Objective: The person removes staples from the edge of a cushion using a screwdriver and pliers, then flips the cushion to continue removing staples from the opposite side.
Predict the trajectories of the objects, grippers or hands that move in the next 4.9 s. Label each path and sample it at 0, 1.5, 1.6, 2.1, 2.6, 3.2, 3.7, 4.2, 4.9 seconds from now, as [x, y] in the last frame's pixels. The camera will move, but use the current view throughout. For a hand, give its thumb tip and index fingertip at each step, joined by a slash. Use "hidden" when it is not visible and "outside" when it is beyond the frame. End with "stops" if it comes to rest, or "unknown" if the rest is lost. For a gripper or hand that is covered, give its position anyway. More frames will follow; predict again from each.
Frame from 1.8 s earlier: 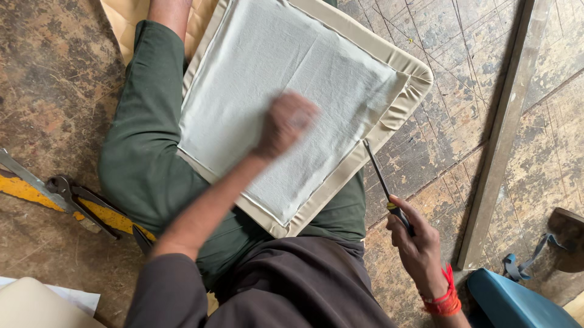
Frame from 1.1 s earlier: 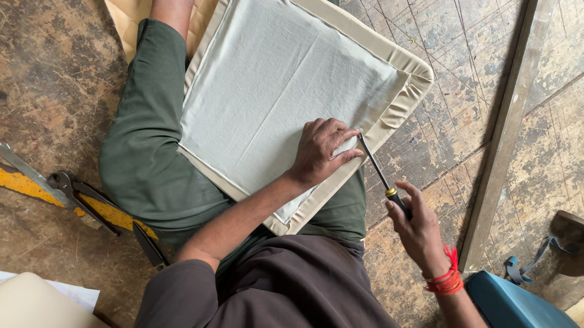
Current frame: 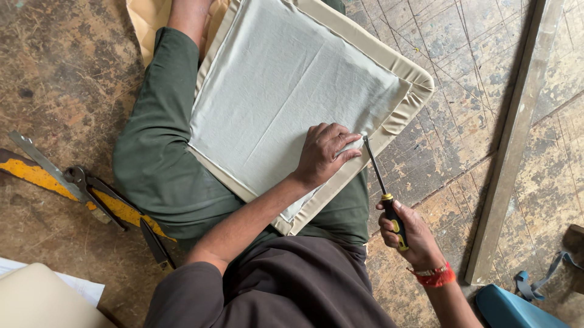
black and yellow screwdriver: [387, 196] [381, 210] [379, 207] [378, 208] [383, 215] [390, 213] [383, 208] [382, 208] [369, 204]
left hand: [360, 157]/[359, 137] [44, 69]/outside [105, 58]/[61, 36] [242, 44]/[218, 21] [236, 45]/[222, 28] [241, 58]/[217, 35] [246, 52]/[222, 29] [247, 52]/[223, 27] [244, 53]/[224, 32]
right hand: [397, 202]/[379, 209] [386, 238]/[391, 211] [384, 236]/[388, 208] [386, 233]/[387, 208] [391, 238]/[393, 211] [400, 237]/[401, 211] [394, 234]/[393, 207] [391, 233]/[390, 206] [372, 220]/[374, 200]

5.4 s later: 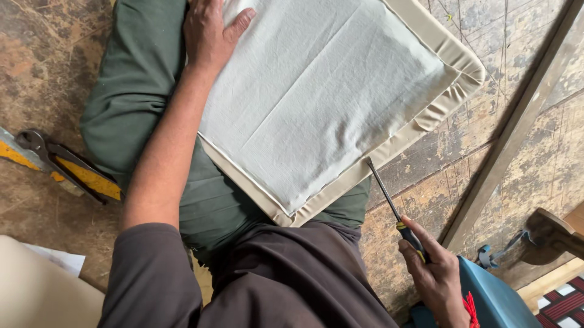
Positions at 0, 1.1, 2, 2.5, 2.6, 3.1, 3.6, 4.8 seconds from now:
black and yellow screwdriver: [399, 221] [366, 208] [378, 214] [384, 207] [383, 206] [398, 196] [378, 200] [376, 207]
left hand: [254, 16]/outside [249, 15]/outside [262, 48]/[257, 32] [366, 159]/[360, 152] [365, 157]/[359, 152] [366, 158]/[358, 155] [364, 160]/[362, 145] [365, 171]/[366, 136]
right hand: [403, 248]/[407, 221] [358, 220]/[358, 198] [375, 232]/[381, 210] [384, 227]/[387, 203] [385, 226]/[389, 204] [402, 215]/[408, 197] [387, 202]/[375, 212] [381, 212]/[365, 221]

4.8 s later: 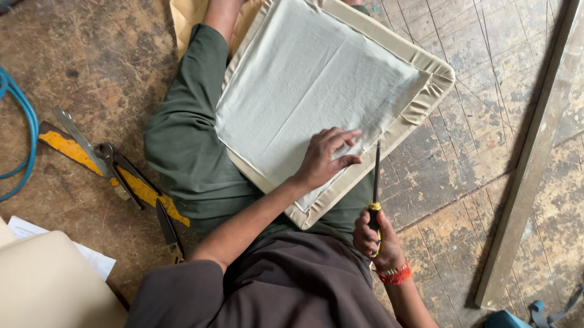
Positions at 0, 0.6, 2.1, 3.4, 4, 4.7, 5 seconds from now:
black and yellow screwdriver: [375, 205] [386, 218] [372, 195] [364, 196] [377, 207] [369, 200] [374, 203]
beige cushion with white backing: [323, 108] [360, 114] hidden [318, 88] [313, 88] [316, 87] [317, 85]
left hand: [361, 165]/[360, 134] [171, 84]/[179, 83] unknown
right hand: [381, 210]/[365, 219] [393, 241]/[381, 220] [376, 214]/[380, 190] [373, 208]/[362, 192] [374, 222]/[380, 201] [368, 218]/[375, 195] [370, 219]/[377, 196]

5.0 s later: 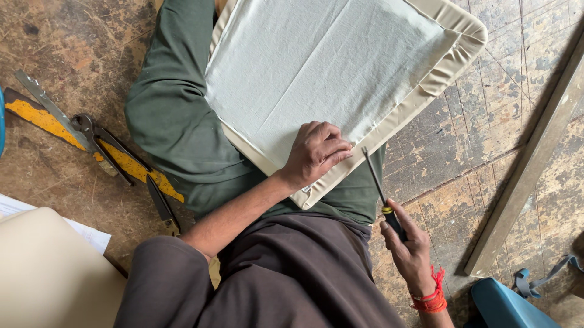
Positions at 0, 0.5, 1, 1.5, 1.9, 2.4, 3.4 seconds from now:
black and yellow screwdriver: [385, 208] [378, 203] [376, 196] [380, 196] [383, 195] [363, 194] [391, 197]
left hand: [349, 156]/[347, 149] [349, 158]/[349, 152] [350, 159]/[350, 150] [347, 155]/[347, 144] [347, 153]/[349, 147] [349, 155]/[344, 147] [348, 140]/[346, 137]
right hand: [380, 225]/[388, 199] [375, 220]/[383, 197] [371, 213]/[383, 192] [395, 207]/[379, 202] [386, 204]/[377, 210] [364, 204]/[356, 206] [384, 213]/[396, 204]

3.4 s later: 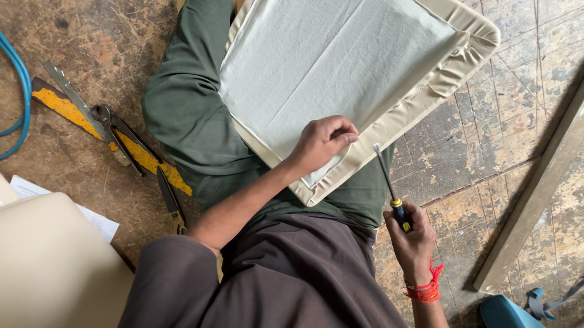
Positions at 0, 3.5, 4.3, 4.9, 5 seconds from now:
black and yellow screwdriver: [395, 200] [372, 207] [377, 201] [384, 199] [389, 196]
left hand: [355, 139]/[354, 137] [277, 20]/[255, 6] [346, 152]/[347, 139] [350, 153]/[348, 133] [351, 153]/[348, 134]
right hand: [388, 216]/[400, 208] [373, 226]/[377, 206] [375, 217]/[383, 195] [398, 214]/[390, 205] [396, 213]/[401, 200]

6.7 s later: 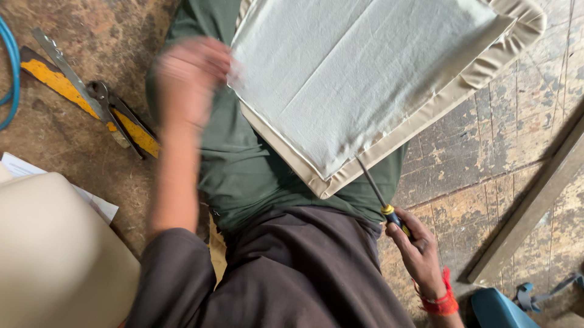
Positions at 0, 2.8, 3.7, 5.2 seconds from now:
black and yellow screwdriver: [387, 209] [369, 207] [369, 203] [367, 200]
left hand: [211, 58]/[212, 56] [307, 32]/[305, 31] [346, 162]/[341, 121] [345, 159]/[341, 115]
right hand: [392, 226]/[392, 208] [368, 226]/[378, 203] [378, 226]/[367, 210] [373, 221]/[372, 199]

